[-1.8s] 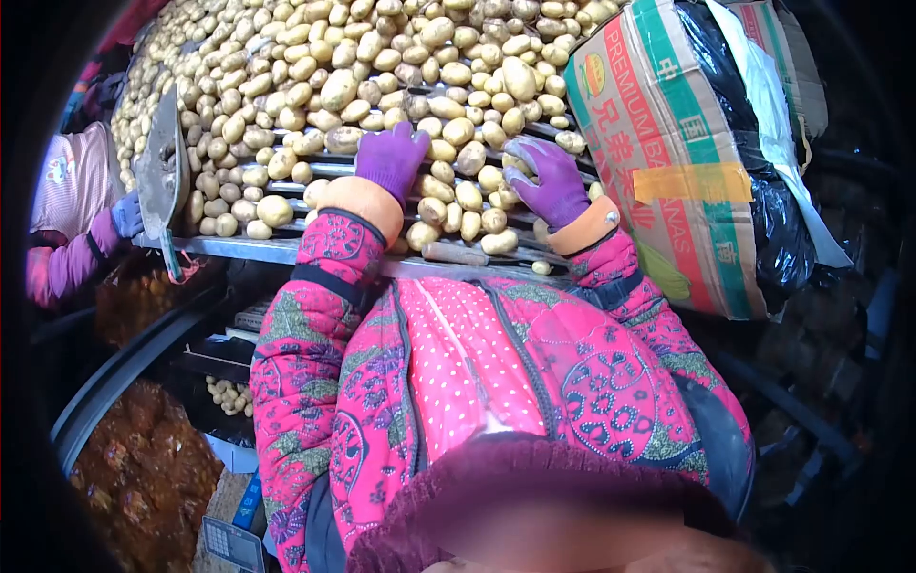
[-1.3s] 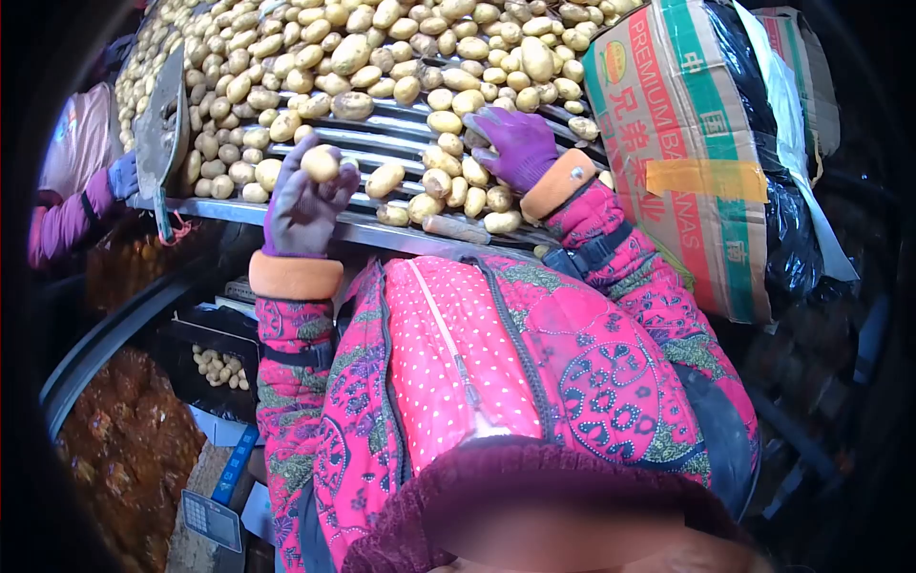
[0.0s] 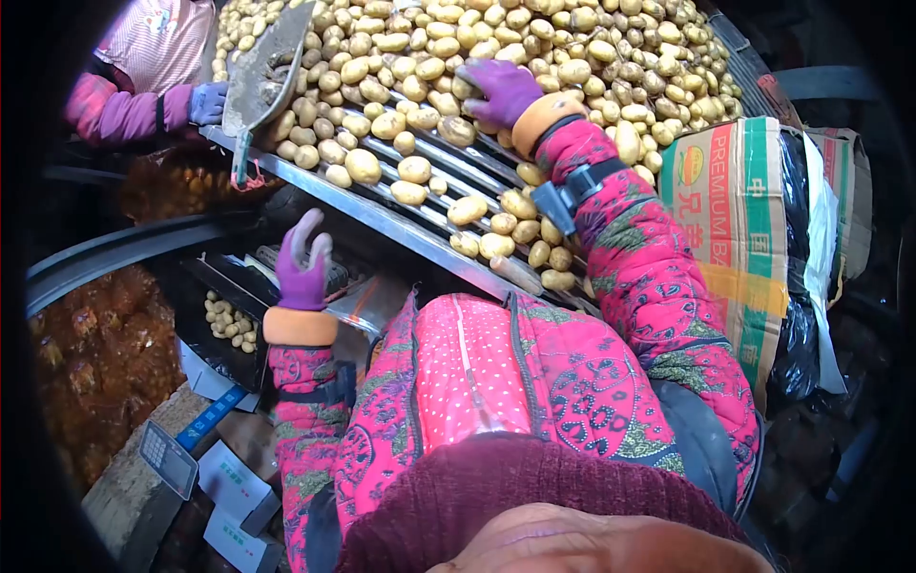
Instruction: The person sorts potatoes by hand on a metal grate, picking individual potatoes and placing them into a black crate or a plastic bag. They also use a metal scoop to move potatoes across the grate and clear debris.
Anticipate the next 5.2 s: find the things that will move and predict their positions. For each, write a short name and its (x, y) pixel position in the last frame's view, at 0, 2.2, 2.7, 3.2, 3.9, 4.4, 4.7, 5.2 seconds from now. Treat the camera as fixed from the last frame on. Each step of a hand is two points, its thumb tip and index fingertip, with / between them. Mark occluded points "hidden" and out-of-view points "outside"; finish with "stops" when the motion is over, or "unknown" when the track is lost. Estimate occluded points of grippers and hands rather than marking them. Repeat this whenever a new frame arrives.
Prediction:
large oblong potato: hidden hidden (515, 154) (473, 153) (405, 130) outside stops
left hand: (324, 236)/(314, 212) (436, 179)/(436, 152) (435, 180)/(436, 155) (438, 153)/(476, 152) (377, 98)/(406, 95) (403, 64)/(409, 53) (385, 159)/(379, 127) (389, 181)/(381, 147)
right hand: (469, 106)/(461, 71) (502, 185)/(493, 145) (522, 175)/(516, 131) (487, 196)/(480, 146) (558, 211)/(567, 171) (578, 185)/(587, 151) (604, 138)/(617, 111) (584, 58)/(594, 38)

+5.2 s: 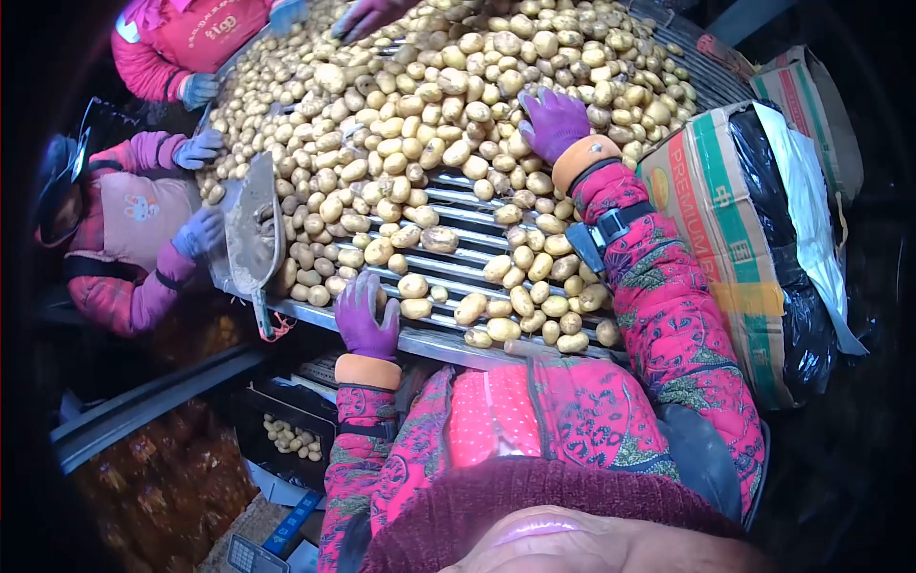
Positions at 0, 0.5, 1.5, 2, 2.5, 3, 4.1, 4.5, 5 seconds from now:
small oblong potato: hidden hidden (387, 276) (371, 274) (379, 278) (361, 307) (349, 400) (382, 469) hidden
small oblong potato: hidden hidden hidden hidden (382, 238) (357, 272) (328, 380) (366, 455) hidden
small round potato: hidden hidden hidden hidden hidden hidden (348, 378) (380, 456) hidden
left hand: (393, 304)/(375, 278) (389, 302)/(372, 277) (377, 252)/(389, 233) (358, 244)/(371, 243) (370, 252)/(381, 213) (337, 271)/(363, 245) (309, 386)/(328, 352) (351, 456)/(366, 439) (389, 440)/(384, 436)
right hand: (524, 124)/(525, 99) (497, 233)/(481, 205) (394, 97)/(388, 85) (403, 106)/(394, 92) (362, 199)/(345, 181) (373, 134)/(364, 121) (505, 253)/(491, 224) (516, 265)/(502, 233) (529, 283)/(510, 249)

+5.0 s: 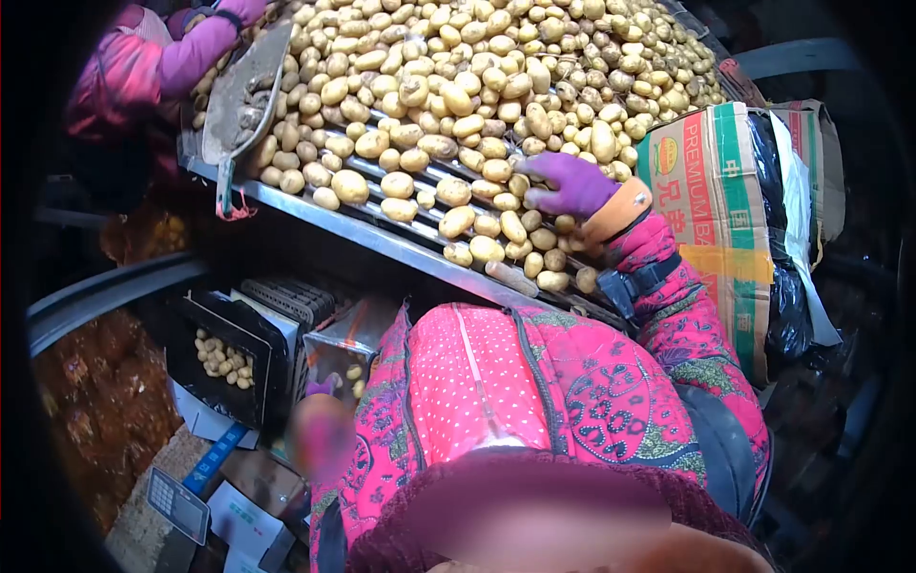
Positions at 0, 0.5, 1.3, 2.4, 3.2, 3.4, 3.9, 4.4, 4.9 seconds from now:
small blemished potato: hidden hidden hidden (571, 149) (440, 219) (444, 228) hidden hidden hidden
oval yellow potato: hidden hidden hidden hidden hidden (527, 163) (392, 276) hidden hidden
left hand: (327, 371)/(321, 367) (409, 178)/(408, 153) (458, 130)/(455, 121) (433, 175)/(469, 179) (422, 181)/(474, 170) (439, 187)/(478, 182) (361, 286)/(406, 246) (329, 396)/(322, 379) (434, 179)/(444, 160)
right hand: (531, 204)/(516, 169) (484, 118)/(479, 89) (574, 189)/(575, 168) (563, 153)/(569, 132) (538, 159)/(533, 143) (526, 177)/(524, 141) (466, 250)/(441, 204) (551, 158)/(553, 128) (540, 244)/(534, 212)

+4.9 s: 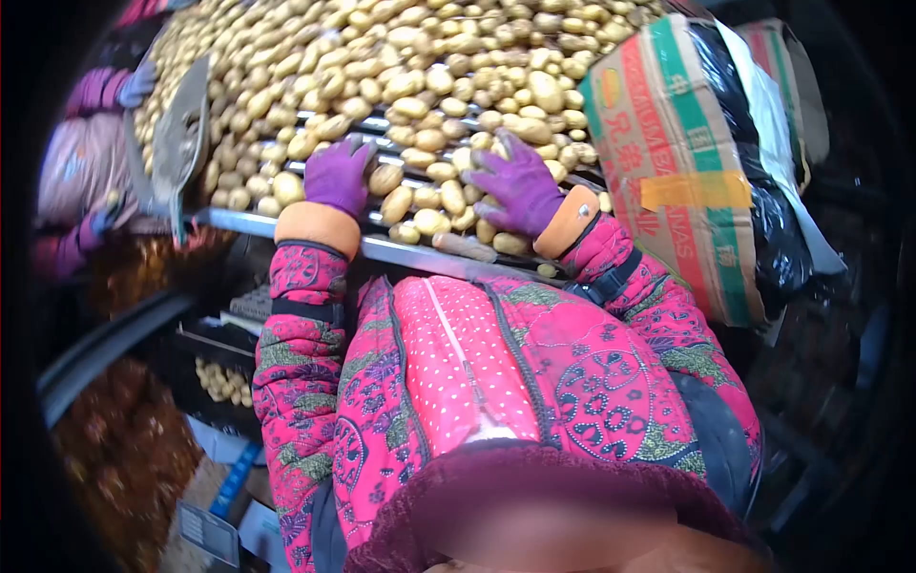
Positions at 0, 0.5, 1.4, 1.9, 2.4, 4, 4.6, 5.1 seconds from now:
large oval potato: (545, 90) (529, 106) (332, 228) (342, 417) hidden hidden hidden hidden
large scarred potato: hidden hidden hidden hidden hidden (370, 151) (331, 168) (302, 166)
left hand: (366, 164)/(370, 143) (330, 170)/(335, 153) (276, 226)/(320, 193) (341, 411)/(326, 412) (285, 359)/(269, 349) (359, 143)/(367, 131) (317, 147)/(337, 136) (262, 153)/(300, 130)
right hand: (480, 206)/(467, 174) (519, 115)/(527, 83) (411, 155)/(402, 113) (482, 139)/(476, 110) (501, 172)/(509, 133) (439, 162)/(427, 121) (480, 116)/(501, 74) (398, 134)/(379, 98)

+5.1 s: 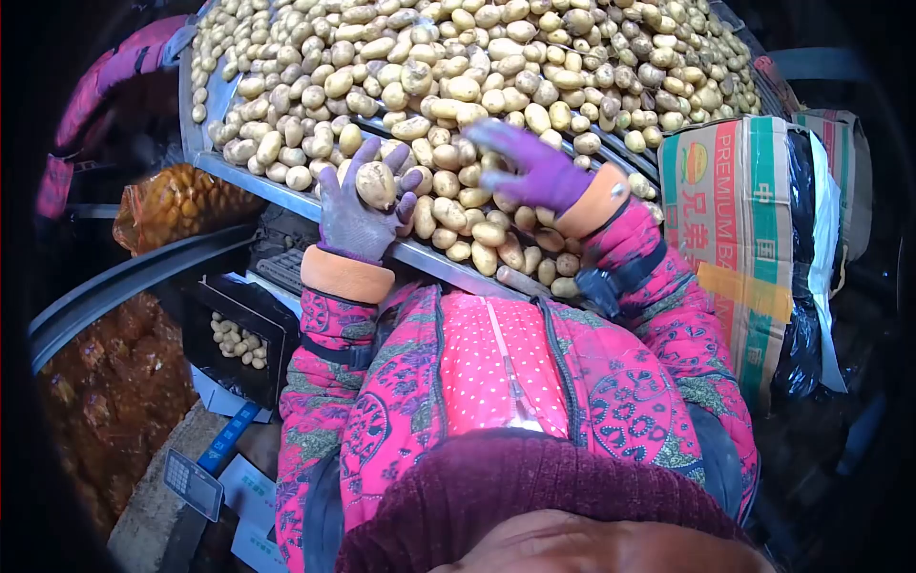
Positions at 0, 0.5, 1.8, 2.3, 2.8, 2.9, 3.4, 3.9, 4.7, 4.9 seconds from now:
metal scoop with red string: (526, 35) (526, 35) (526, 35) (526, 35) (526, 35) (519, 39) (525, 56) (622, 124) (631, 135) (631, 135)
large scarred potato: (375, 185) (334, 230) hidden hidden hidden hidden hidden hidden hidden hidden
left hand: (332, 164)/(375, 140) (324, 205)/(339, 192) (233, 278)/(225, 270) (301, 155)/(285, 131) (407, 48)/outside (407, 35)/outside (425, 117)/(424, 97) (555, 260)/(566, 210) (365, 84)/(375, 58) (312, 100)/(323, 60)
right hand: (486, 176)/(471, 129) (466, 160)/(456, 110) (507, 203)/(508, 158) (550, 219)/(554, 184) (524, 159)/(519, 145) (534, 158)/(527, 143) (528, 160)/(512, 153) (606, 186)/(583, 174) (624, 212)/(611, 205) (622, 210)/(611, 202)

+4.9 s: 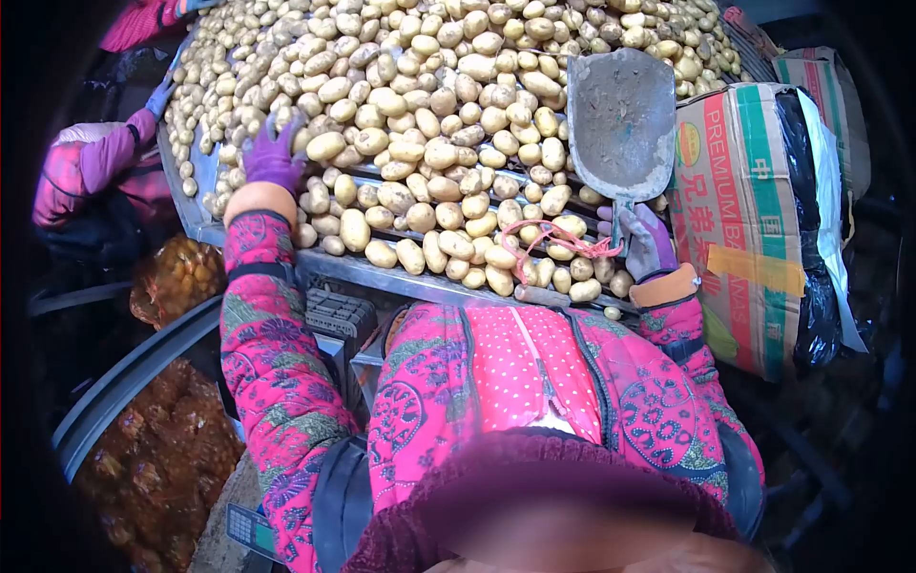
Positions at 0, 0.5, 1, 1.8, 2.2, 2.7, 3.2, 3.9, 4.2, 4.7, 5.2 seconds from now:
metal scoop with red string: (621, 126) (622, 123) (621, 125) (622, 133) (622, 136) (650, 52) (633, 97) (630, 126) (621, 131) (616, 137) (611, 146)
small yellow potato: hidden hidden hidden hidden (328, 193) (364, 308) (379, 402) hidden hidden hidden hidden
small yellow potato: hidden hidden hidden hidden (362, 183) (391, 308) (396, 407) hidden hidden hidden hidden
left hand: (299, 154)/(299, 113) (317, 162)/(302, 136) (389, 132)/(382, 109) (378, 155)/(358, 130) (352, 186)/(333, 159) (337, 314)/(365, 276) (380, 401)/(377, 391) (530, 234)/(533, 207) (499, 253)/(511, 228) (403, 216)/(406, 190) (313, 155)/(308, 134)
right hand: (626, 208)/(613, 200) (631, 203)/(618, 193) (626, 203)/(612, 191) (628, 218)/(608, 210) (626, 232)/(606, 212) (621, 116)/(611, 97) (609, 180)/(588, 168) (629, 215)/(603, 201) (650, 231)/(636, 209) (645, 223)/(632, 208) (641, 217)/(625, 222)

